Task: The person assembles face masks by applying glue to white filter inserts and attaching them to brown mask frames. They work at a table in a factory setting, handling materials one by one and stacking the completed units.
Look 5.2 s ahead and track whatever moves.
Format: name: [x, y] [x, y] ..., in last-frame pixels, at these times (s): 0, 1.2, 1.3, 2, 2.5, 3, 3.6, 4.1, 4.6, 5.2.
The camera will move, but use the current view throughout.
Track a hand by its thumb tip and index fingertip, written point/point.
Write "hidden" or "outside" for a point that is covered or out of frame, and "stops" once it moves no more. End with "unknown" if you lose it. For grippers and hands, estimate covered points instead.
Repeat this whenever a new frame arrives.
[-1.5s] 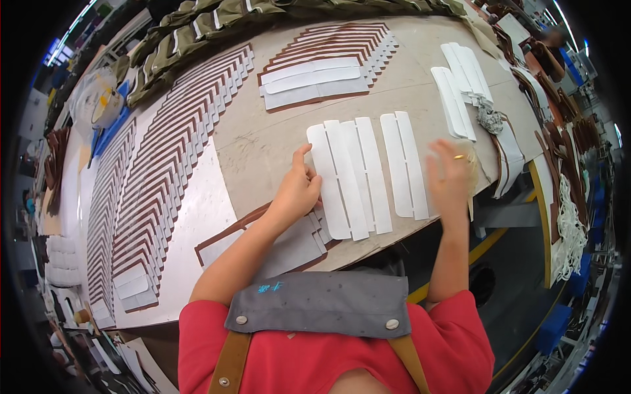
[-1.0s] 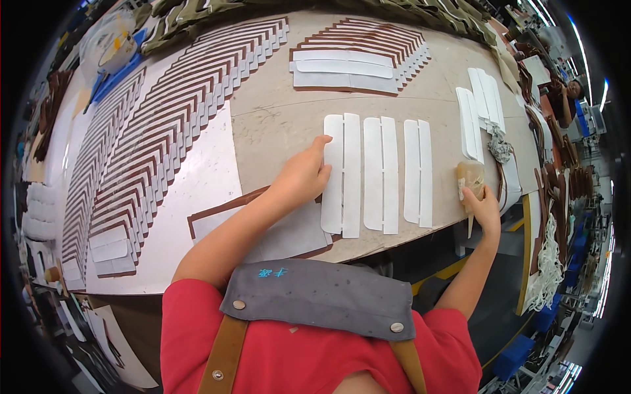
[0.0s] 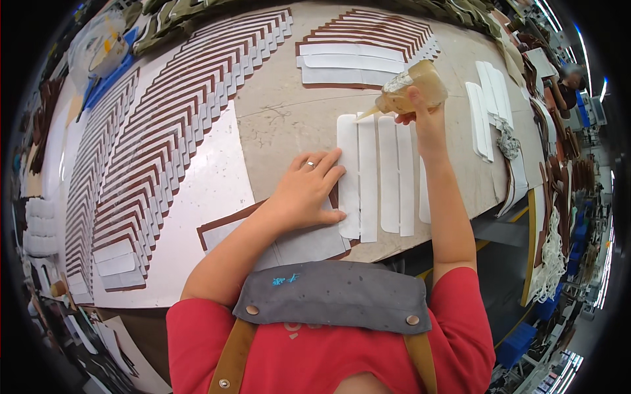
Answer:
translucent glue squeeze bottle: [410, 91] [409, 153] [410, 165] [427, 98] [413, 107] [410, 185] [434, 185] [417, 93] [428, 106] [424, 173]
right hand: [413, 87]/[406, 86] [414, 149]/[405, 148] [415, 161]/[406, 160] [429, 94]/[419, 93] [417, 101]/[410, 102] [409, 193]/[405, 172] [424, 212]/[433, 159] [399, 100]/[419, 84] [425, 103]/[426, 100] [424, 173]/[421, 162]

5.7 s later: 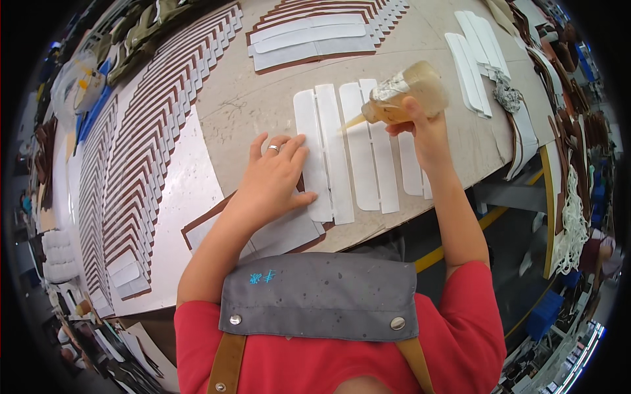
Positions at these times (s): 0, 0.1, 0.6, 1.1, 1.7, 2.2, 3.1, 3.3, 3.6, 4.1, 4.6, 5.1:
translucent glue squeeze bottle: [405, 96] [398, 92] [420, 58] [413, 63] [420, 134] [431, 61] [421, 114] [425, 152] [429, 185] [426, 56] [428, 56] [438, 95]
left hand: [307, 193]/[302, 152] [308, 193]/[301, 153] [321, 177]/[314, 149] [354, 207]/[355, 179] stops
right hand: [405, 98]/[401, 91] [394, 94]/[395, 87] [422, 55]/[416, 53] [413, 57]/[409, 59] [420, 134]/[421, 124] [436, 59]/[427, 58] [422, 111]/[422, 102] [422, 167]/[427, 128] [412, 228]/[425, 154] [410, 65]/[432, 50] [420, 58]/[433, 49] [438, 93]/[438, 88]

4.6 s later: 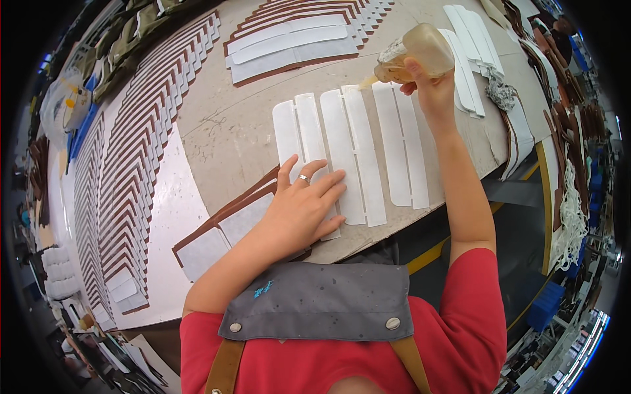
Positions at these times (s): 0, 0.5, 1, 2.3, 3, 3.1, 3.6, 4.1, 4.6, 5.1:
translucent glue squeeze bottle: [414, 56] [426, 98] [429, 157] [452, 117] [456, 60] [449, 57] [459, 109] [462, 187] [476, 80] [459, 65]
left hand: [338, 217]/[339, 190] [336, 217]/[339, 190] [334, 218]/[338, 190] [377, 204]/[382, 182] stops
right hand: [405, 60]/[419, 49] [425, 96]/[427, 90] [439, 159]/[430, 141] [456, 114]/[452, 107] [458, 57]/[452, 54] [449, 53]/[445, 52] [459, 109]/[459, 98] [443, 218]/[466, 159] [463, 87]/[476, 74] [449, 66]/[465, 60]

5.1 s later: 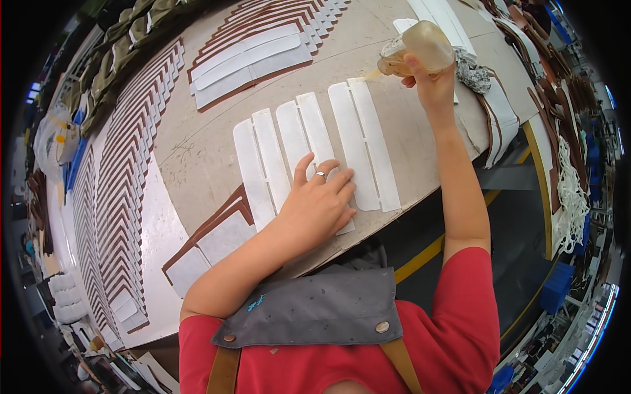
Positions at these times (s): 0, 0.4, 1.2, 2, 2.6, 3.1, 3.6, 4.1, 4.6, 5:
translucent glue squeeze bottle: [416, 52] [427, 77] [477, 137] [447, 139] [453, 140] stops
white slotted filter insert: [265, 175] [265, 175] [265, 175] [275, 181] [217, 213] [212, 260] [216, 257] [215, 259] [212, 260] [204, 260]
left hand: [347, 211]/[349, 188] [347, 211]/[348, 188] [346, 205]/[347, 183] [279, 246]/[275, 237] [169, 268]/[164, 261] [188, 296]/[182, 299] [197, 295]/[189, 280] [198, 295]/[189, 278] [190, 295]/[187, 280] [192, 290]/[188, 276]
right hand: [404, 56]/[424, 45] [426, 74]/[431, 67] [507, 136]/[481, 118] [443, 119]/[454, 98] [271, 155]/[274, 128] [277, 245]/[271, 210] [276, 242]/[259, 227] [279, 243]/[262, 227] [271, 246]/[252, 225] [257, 227]/[243, 212]

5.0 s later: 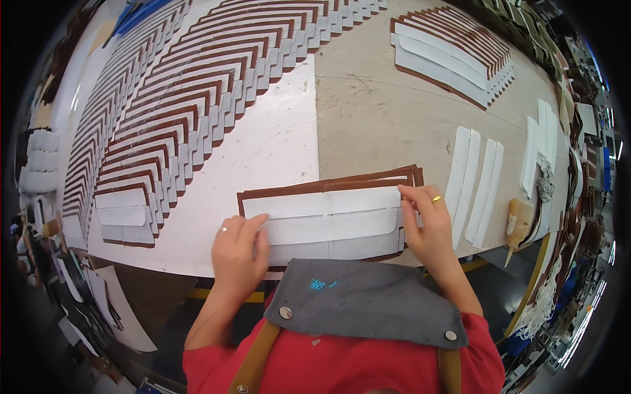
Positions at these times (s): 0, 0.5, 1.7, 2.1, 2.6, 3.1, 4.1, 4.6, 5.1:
white slotted filter insert: [325, 215] [330, 214] [348, 164] [439, 63] [432, 60] [435, 57] stops
white slotted filter insert: [462, 186] [462, 186] [462, 186] [462, 186] [462, 186] [462, 186] [453, 156] [346, 186] [325, 181]
brown-edged mask frame with gray lining: [327, 242] [327, 242] [348, 175] [438, 72] [429, 70] [433, 65] stops
left hand: [260, 235]/[268, 217] [306, 231]/[321, 219] [254, 147]/[238, 112] [380, 36]/[377, 15] [377, 38]/[375, 22] [426, 129]/[429, 117] [422, 166]/[428, 148] [286, 213]/[267, 200] [249, 223]/[234, 215]
right hand: [398, 210]/[397, 190] [347, 203]/[346, 191] [426, 166]/[427, 158] [482, 76]/[485, 74] [471, 77]/[479, 74] [496, 93]/[494, 90] [496, 171]/[501, 155] [434, 178]/[438, 149] [412, 181]/[424, 152]

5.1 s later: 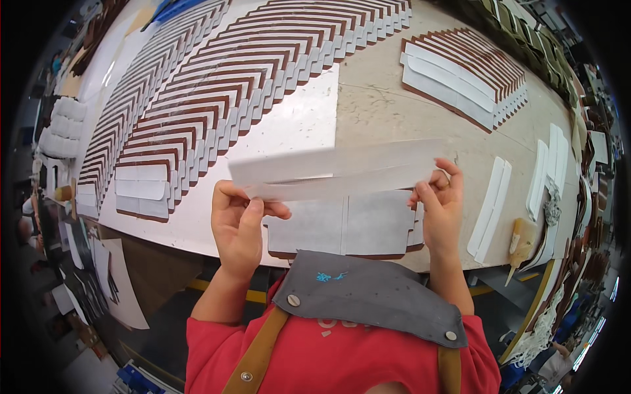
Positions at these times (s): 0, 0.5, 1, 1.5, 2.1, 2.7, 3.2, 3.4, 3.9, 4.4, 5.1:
white slotted filter insert: [337, 175] [344, 212] [341, 211] [344, 211] [340, 212] [342, 208] [345, 211] [347, 210] [324, 208] [340, 211] [339, 208]
left hand: [264, 204]/[252, 194] [276, 234]/[281, 217] [276, 233]/[283, 208] [277, 232]/[283, 206] [275, 229]/[279, 206] [326, 229]/[337, 216] [330, 232]/[340, 219] [329, 230]/[338, 213] [314, 230]/[317, 212] [290, 229]/[290, 205] [277, 211]/[275, 193]
right hand: [418, 186]/[432, 161] [402, 238]/[409, 210] [400, 236]/[401, 210] [403, 236]/[403, 212] [404, 229]/[404, 206] [362, 194]/[361, 183] [365, 195]/[361, 192] [365, 194]/[364, 188] [350, 227]/[333, 208] [369, 233]/[368, 198] [384, 194]/[384, 187]

